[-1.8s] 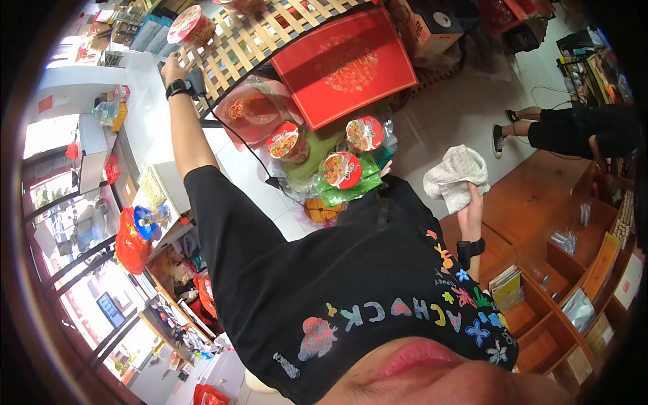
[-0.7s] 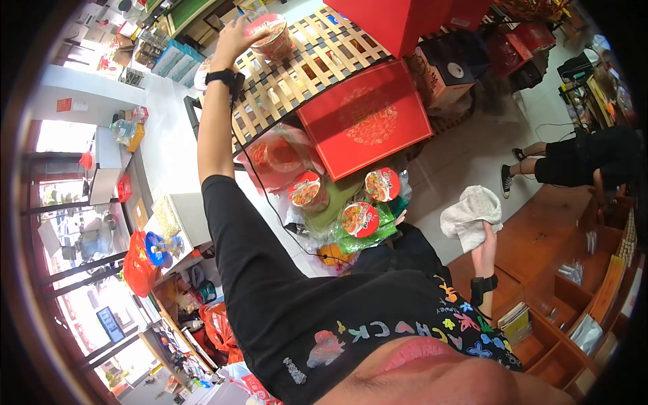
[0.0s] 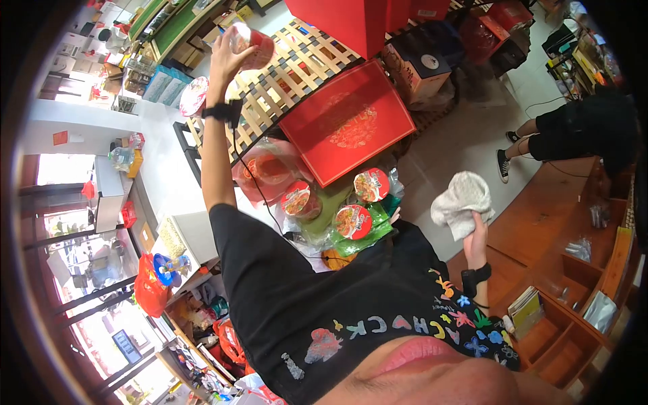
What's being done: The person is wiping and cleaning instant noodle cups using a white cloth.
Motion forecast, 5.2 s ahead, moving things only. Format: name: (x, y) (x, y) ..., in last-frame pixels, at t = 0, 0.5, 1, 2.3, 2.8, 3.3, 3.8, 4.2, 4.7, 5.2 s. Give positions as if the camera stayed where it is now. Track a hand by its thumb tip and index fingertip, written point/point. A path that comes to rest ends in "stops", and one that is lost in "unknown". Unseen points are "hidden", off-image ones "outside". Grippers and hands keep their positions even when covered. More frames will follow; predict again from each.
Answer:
white cloth: (462, 204) (400, 146) (393, 143) (383, 188) (393, 214) (382, 190) (360, 213) (373, 209) (397, 241) (389, 241)
red instant noodle cup: (251, 48) (354, 160) (352, 203) (342, 196) (354, 206) (343, 226) (361, 248) (349, 248) (354, 243) (333, 230)
left hand: (257, 49)/(235, 27) (352, 198)/(315, 143) (340, 260)/(309, 200) (315, 239)/(320, 215) (316, 239)/(326, 217) (325, 254)/(319, 223) (333, 267)/(339, 233) (332, 284)/(319, 240) (360, 286)/(310, 252) (352, 268)/(297, 255)
right hand: (476, 209)/(475, 196) (398, 177)/(378, 165) (386, 192)/(372, 180) (392, 197)/(365, 194) (369, 237)/(363, 220) (374, 228)/(366, 214) (377, 230)/(366, 206) (381, 205)/(360, 207) (385, 229)/(359, 240) (392, 236)/(379, 228)

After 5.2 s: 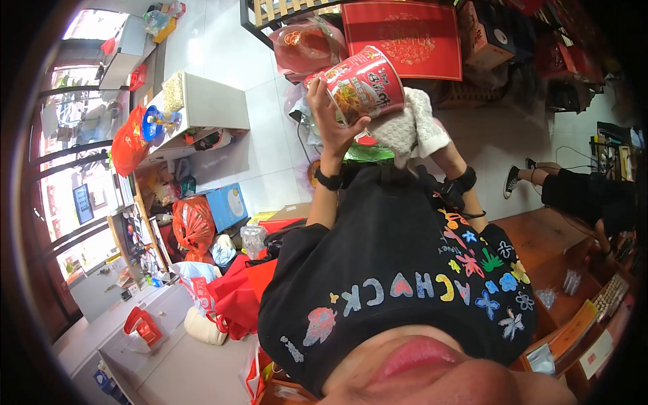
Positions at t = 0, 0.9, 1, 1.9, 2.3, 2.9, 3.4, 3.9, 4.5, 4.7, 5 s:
white cloth: (413, 128) (436, 75) (433, 74) (424, 72) (426, 91) (428, 87) (430, 103) (435, 96) (431, 82) (431, 72) (457, 91)
red instant noodle cup: (363, 87) (396, 95) (392, 92) (389, 91) (393, 87) (391, 88) (385, 98) (395, 94) (398, 83) (401, 71) outside
left hand: (373, 121)/(322, 80) (381, 101)/(367, 71) (365, 92)/(367, 73) (358, 82)/(371, 73) (361, 76)/(371, 78) (374, 87)/(369, 68) (349, 86)/(367, 86) (380, 104)/(365, 59) (385, 99)/(386, 47) (383, 82)/(384, 34) outside
right hand: (420, 122)/(408, 112) (427, 90)/(422, 78) (423, 90)/(419, 76) (426, 74)/(412, 68) (420, 100)/(413, 88) (426, 91)/(416, 82) (432, 93)/(401, 89) (437, 91)/(406, 83) (442, 84)/(414, 73) (440, 85)/(425, 78) (473, 106)/(462, 95)

